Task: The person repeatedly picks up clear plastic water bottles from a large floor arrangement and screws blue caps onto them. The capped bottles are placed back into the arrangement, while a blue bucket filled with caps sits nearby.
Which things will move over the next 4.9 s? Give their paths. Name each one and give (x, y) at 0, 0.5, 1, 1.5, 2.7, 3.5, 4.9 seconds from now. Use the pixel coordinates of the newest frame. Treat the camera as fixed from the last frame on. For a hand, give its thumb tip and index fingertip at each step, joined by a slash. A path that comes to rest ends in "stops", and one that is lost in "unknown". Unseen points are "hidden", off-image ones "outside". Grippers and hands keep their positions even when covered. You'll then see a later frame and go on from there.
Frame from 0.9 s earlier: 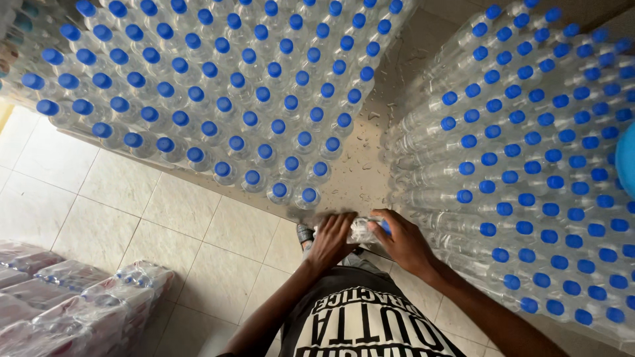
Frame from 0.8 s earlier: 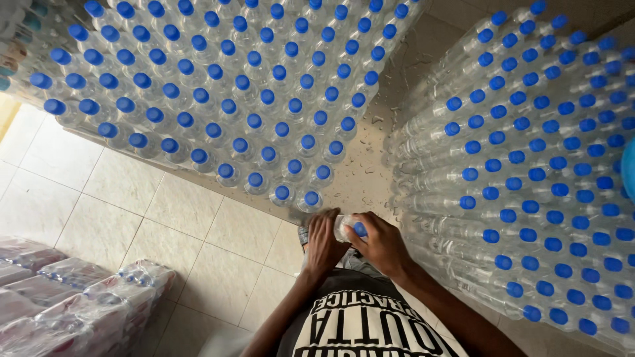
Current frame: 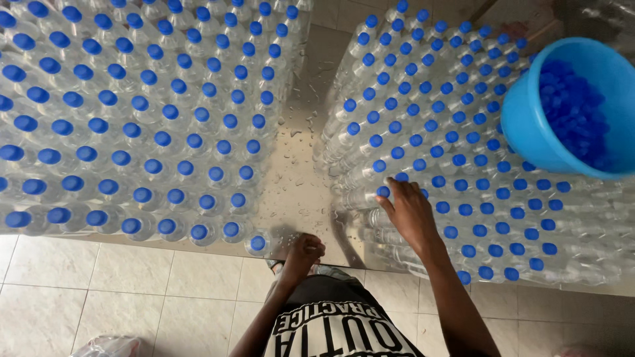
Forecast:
clear water bottle with blue cap: (359, 198) (355, 219) (317, 221) (341, 224) (344, 283) (329, 233) (266, 213)
clear water bottle with blue cap: (337, 146) (337, 146) (337, 146) (337, 146) (337, 146) (337, 146) (333, 201)
left hand: (323, 248)/(319, 241) (368, 245)/(353, 200) (340, 223)/(324, 222) (349, 246)/(330, 215) (338, 311)/(361, 278) (342, 244)/(332, 214) (350, 227)/(312, 182)
right hand: (379, 198)/(388, 180) (363, 220)/(363, 202) (382, 225)/(378, 206) (368, 213)/(358, 191) (384, 281)/(390, 260) (352, 221)/(352, 211) (341, 198)/(343, 183)

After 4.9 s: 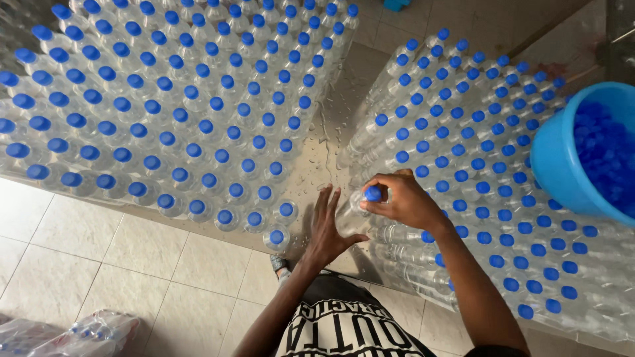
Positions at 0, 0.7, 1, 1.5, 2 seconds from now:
clear water bottle with blue cap: (356, 207) (371, 243) (371, 247) (367, 286) (366, 270)
left hand: (368, 236)/(337, 187) (367, 265)/(368, 229) (366, 275)/(367, 235) (348, 314)/(377, 277) (355, 297)/(370, 271)
right hand: (364, 205)/(368, 191) (406, 224)/(439, 256) (406, 247)/(406, 227) (408, 299)/(414, 271) (404, 253)/(421, 273)

